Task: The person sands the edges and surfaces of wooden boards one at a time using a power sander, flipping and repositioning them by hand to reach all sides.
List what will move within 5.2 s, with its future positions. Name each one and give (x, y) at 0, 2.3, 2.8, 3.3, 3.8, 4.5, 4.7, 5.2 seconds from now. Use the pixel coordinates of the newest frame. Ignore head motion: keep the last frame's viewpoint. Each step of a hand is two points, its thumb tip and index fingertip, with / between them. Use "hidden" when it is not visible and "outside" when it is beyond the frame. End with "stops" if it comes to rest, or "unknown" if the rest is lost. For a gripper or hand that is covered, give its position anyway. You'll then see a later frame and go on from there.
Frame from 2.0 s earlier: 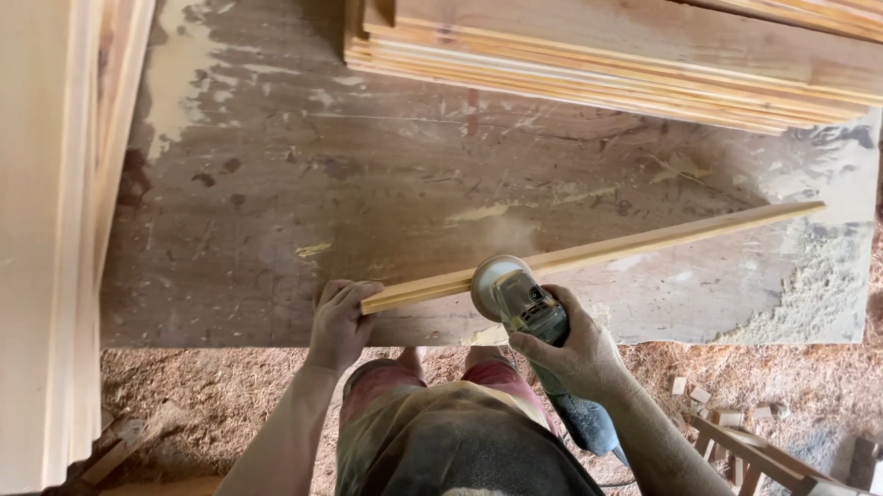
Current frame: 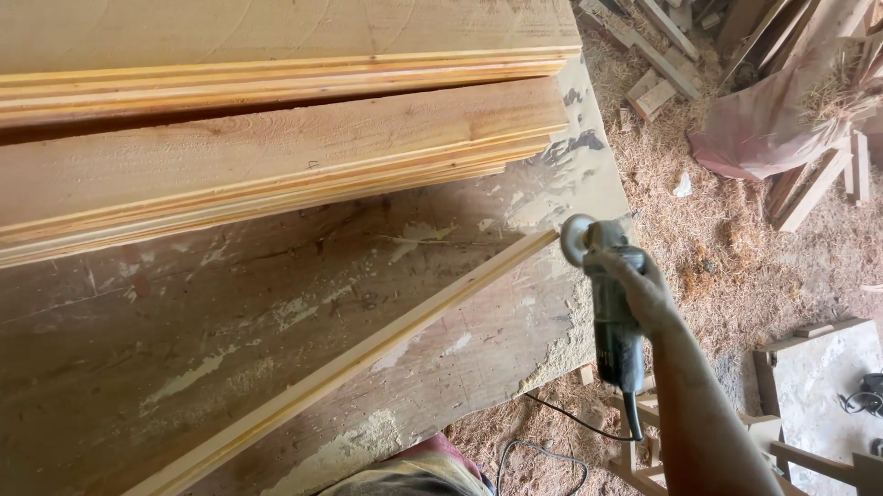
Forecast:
handheld power disc sander: (614, 296) hidden hidden (426, 424) (432, 454) (418, 402) (389, 414) (263, 473)
long knotty wooden board: (262, 152) (262, 152) (262, 152) (287, 155) (295, 338) (350, 374) (354, 374) (332, 396)

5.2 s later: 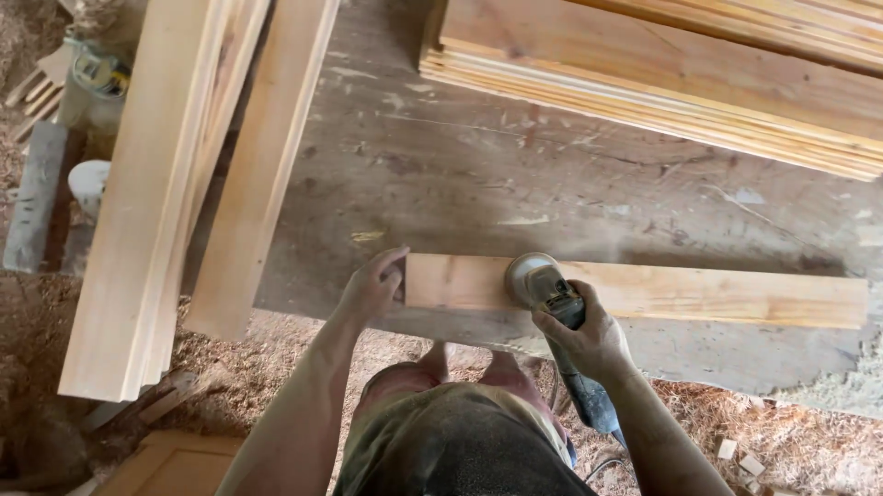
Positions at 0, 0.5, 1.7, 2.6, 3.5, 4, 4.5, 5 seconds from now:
handheld power disc sander: (563, 320) (492, 306) (463, 299) (483, 302) (463, 301) (489, 302) (529, 306) (572, 313)
long knotty wooden board: (635, 292) (611, 284) (600, 289) stops
left hand: (397, 274)/(403, 244) (386, 263)/(402, 245) (439, 301)/(471, 323) (464, 305)/(494, 325) (444, 307)/(478, 324) (473, 308)/(499, 334) (509, 308)/(532, 341) (561, 313)/(566, 358)
right hand: (537, 316)/(569, 286) (462, 311)/(497, 272) (431, 317)/(457, 272) (465, 319)/(474, 273) (442, 322)/(454, 274) (471, 325)/(484, 275) (510, 330)/(525, 281) (557, 335)/(572, 288)

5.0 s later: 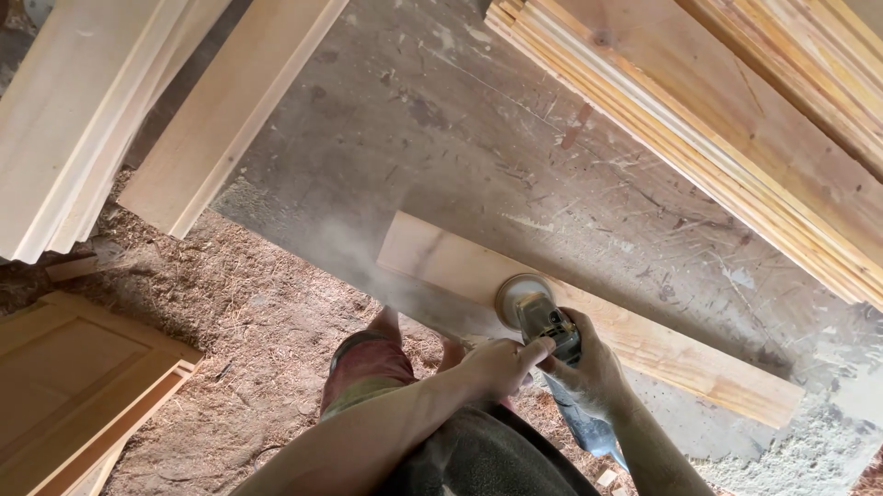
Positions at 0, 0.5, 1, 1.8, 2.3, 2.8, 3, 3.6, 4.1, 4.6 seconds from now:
handheld power disc sander: (556, 342) (577, 364) (469, 303) (446, 267) (469, 283) (502, 306) (518, 317) (581, 349) (625, 373) (666, 399)
long knotty wooden board: (586, 324) (586, 324) (586, 324) (586, 324) (586, 324) (586, 324) (586, 324) (606, 333) stops
left hand: (549, 340)/(531, 382) (579, 356)/(546, 391) (456, 309)/(458, 339) (425, 264)/(431, 309) (452, 280)/(451, 324) (487, 301)/(480, 344) (505, 310)/(496, 346) (413, 287)/(425, 232) (406, 285)/(416, 222) (407, 288)/(416, 224)
right hand: (536, 360)/(562, 315) (561, 369)/(589, 334) (447, 315)/(477, 275) (414, 276)/(454, 237) (437, 294)/(477, 258) (472, 314)/(509, 280) (491, 322)/(525, 291) (564, 345)/(592, 323) (613, 364)/(634, 345) (667, 386)/(671, 371)

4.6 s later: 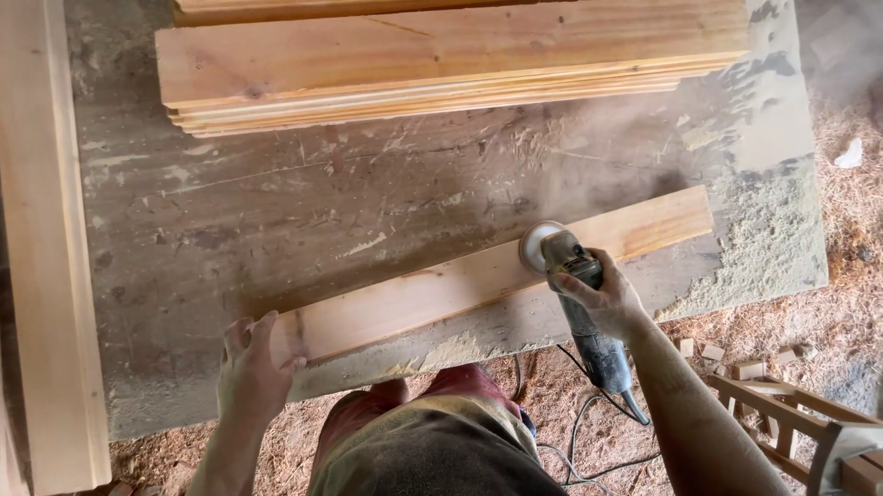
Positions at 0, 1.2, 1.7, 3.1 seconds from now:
handheld power disc sander: (579, 287) (452, 330) (554, 307) (464, 315)
left hand: (304, 363)/(270, 311) (301, 360)/(268, 307) (300, 359)/(268, 308) (287, 355)/(257, 301)
right hand: (560, 280)/(578, 257) (422, 352)/(449, 302) (532, 311)/(552, 278) (439, 323)/(472, 286)

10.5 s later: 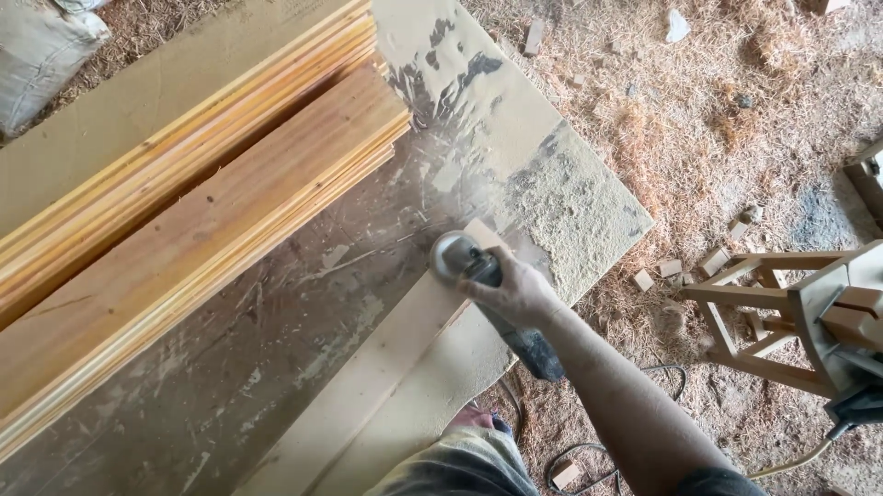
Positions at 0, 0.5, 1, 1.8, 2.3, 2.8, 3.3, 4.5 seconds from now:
handheld power disc sander: (490, 287) (513, 286) (432, 344) (331, 471) (279, 495) outside outside outside
long knotty wooden board: hidden hidden (368, 365) (317, 377) (213, 444) (200, 422) (174, 452) (206, 424)
right hand: (462, 290)/(485, 261) (486, 275)/(511, 253) (398, 357)/(434, 308) (299, 485)/(319, 423) outside/(277, 439) outside outside outside

